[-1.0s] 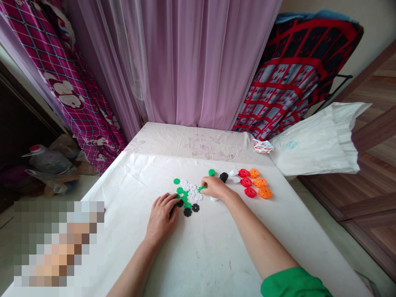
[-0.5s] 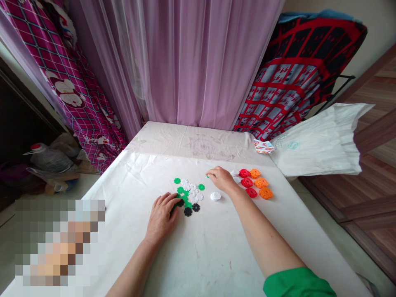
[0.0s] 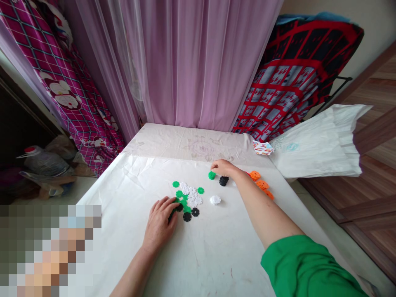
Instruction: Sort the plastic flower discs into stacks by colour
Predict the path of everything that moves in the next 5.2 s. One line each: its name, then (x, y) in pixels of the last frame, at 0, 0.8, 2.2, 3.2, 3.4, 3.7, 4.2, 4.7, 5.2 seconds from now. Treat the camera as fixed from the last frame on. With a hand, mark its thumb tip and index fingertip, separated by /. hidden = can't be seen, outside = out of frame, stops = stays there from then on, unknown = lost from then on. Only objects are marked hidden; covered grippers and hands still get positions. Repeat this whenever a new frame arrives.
green flower disc: (200, 191) (200, 191) (213, 173) (213, 174) (213, 174) (213, 174) (213, 174) hidden hidden
white flower disc: hidden (199, 201) (199, 201) (199, 201) (211, 192) (219, 195) (217, 198) hidden hidden
white flower disc: hidden hidden hidden hidden hidden hidden (193, 203) (193, 202) (206, 195)
right hand: (214, 172)/(210, 173) (213, 180)/(207, 176) (215, 176)/(212, 173) (200, 203)/(200, 198) (210, 196)/(208, 190) (220, 199)/(217, 193) (220, 202)/(217, 196) (193, 205)/(197, 203) (205, 197)/(206, 193)

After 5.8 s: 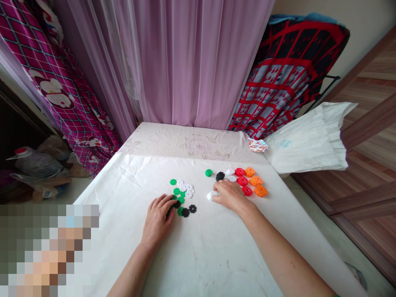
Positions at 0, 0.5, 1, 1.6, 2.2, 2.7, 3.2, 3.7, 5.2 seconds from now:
white flower disc: (189, 194) (189, 194) (189, 195) (220, 192) (214, 194) hidden hidden hidden hidden
white flower disc: hidden hidden hidden hidden hidden (189, 187) (189, 187) (217, 190) hidden
white flower disc: hidden hidden hidden hidden hidden hidden hidden (191, 190) (209, 185)
right hand: (216, 196)/(215, 193) (194, 196)/(192, 194) (189, 199)/(188, 193) (219, 195)/(216, 191) (219, 203)/(216, 189) (219, 195)/(215, 190) (189, 190)/(190, 185) (217, 194)/(216, 189) (207, 188)/(207, 184)

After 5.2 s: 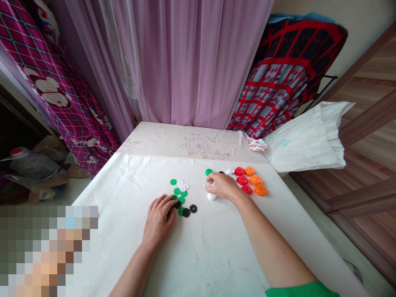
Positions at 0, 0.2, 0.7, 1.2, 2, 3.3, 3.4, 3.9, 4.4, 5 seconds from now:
white flower disc: (209, 185) (217, 190) (211, 194) hidden hidden hidden hidden hidden hidden hidden
white flower disc: (185, 186) (185, 186) (185, 186) (186, 186) (218, 188) hidden hidden hidden hidden hidden
white flower disc: hidden hidden hidden hidden (182, 186) (187, 183) (200, 180) (215, 190) hidden hidden
white flower disc: hidden hidden hidden hidden (179, 183) (179, 183) (179, 183) (179, 183) (179, 183) (193, 179)
right hand: (207, 188)/(207, 183) (216, 193)/(216, 188) (216, 192)/(215, 186) (189, 190)/(185, 184) (219, 193)/(215, 185) (187, 186)/(189, 182) (199, 184)/(199, 181) (214, 195)/(213, 190) (191, 182)/(187, 179) (192, 182)/(192, 179)

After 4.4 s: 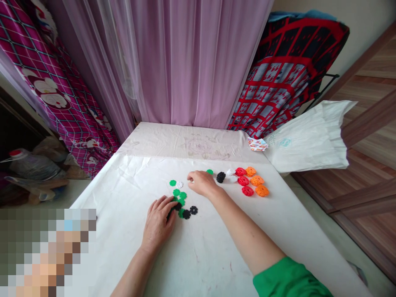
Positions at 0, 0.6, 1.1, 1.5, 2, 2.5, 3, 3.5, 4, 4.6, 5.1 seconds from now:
stack of white flower discs: (212, 196) (212, 196) (212, 196) (212, 196) (218, 194) (234, 188) stops
white flower disc: (179, 185) (194, 180) (219, 191) (214, 194) hidden hidden hidden hidden hidden hidden hidden
black flower disc: (194, 210) (194, 210) (194, 210) (194, 210) (194, 210) (194, 210) (194, 210) (194, 210) (194, 209) (224, 173) (222, 174)
left hand: (173, 210)/(178, 204) (173, 210)/(178, 204) (172, 210)/(178, 203) (173, 210)/(177, 203) (173, 210)/(177, 203) (173, 210)/(177, 202) (173, 210)/(177, 203) (173, 210)/(177, 203) (165, 206)/(169, 199) (155, 202)/(160, 196) (155, 202)/(160, 197)
right hand: (191, 182)/(187, 180) (193, 183)/(193, 179) (218, 195)/(217, 191) (216, 202)/(214, 183) (216, 197)/(219, 182) (232, 190)/(239, 180) (232, 202)/(228, 197) (229, 198)/(224, 194) (194, 213)/(192, 209) (224, 174)/(225, 172) (217, 186)/(215, 186)

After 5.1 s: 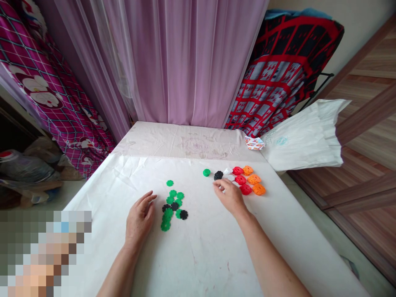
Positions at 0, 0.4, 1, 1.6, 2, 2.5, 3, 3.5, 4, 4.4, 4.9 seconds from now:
black flower disc: (184, 214) (184, 214) (222, 172) (219, 173) (219, 173) hidden hidden hidden hidden hidden hidden
black flower disc: (174, 206) (174, 206) (174, 206) (174, 206) (175, 206) (220, 174) (219, 173) (219, 174) (219, 174) (219, 174) hidden
black flower disc: (166, 208) (166, 208) (166, 208) (166, 208) (166, 208) (166, 208) (166, 208) (166, 208) (166, 208) (167, 209) (224, 170)
green flower disc: (168, 213) (168, 213) (168, 213) (168, 213) (168, 213) (168, 213) (168, 213) (168, 214) (176, 215) stops
right hand: (215, 186)/(212, 186) (184, 218)/(183, 216) (222, 173)/(222, 171) (190, 200)/(186, 202) (175, 210)/(174, 204) (222, 176)/(222, 173) (222, 174)/(222, 170) (170, 205)/(167, 206) (174, 214)/(174, 207) (166, 213)/(168, 207) (226, 173)/(226, 170)

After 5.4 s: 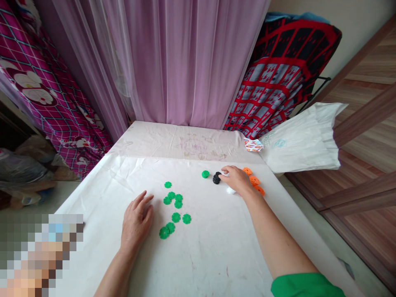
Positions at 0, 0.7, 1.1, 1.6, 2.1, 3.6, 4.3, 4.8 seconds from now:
green flower disc: (187, 219) (185, 222) (206, 174) (205, 173) (205, 174) hidden hidden hidden
green flower disc: (179, 198) (179, 198) (179, 198) (179, 198) (179, 198) (206, 172) stops
right hand: (222, 175)/(221, 171) (189, 222)/(186, 218) (210, 176)/(207, 165) (208, 175)/(205, 165) (186, 207)/(183, 200) (207, 172)/(203, 168) (205, 175)/(205, 176) (174, 184)/(173, 180)

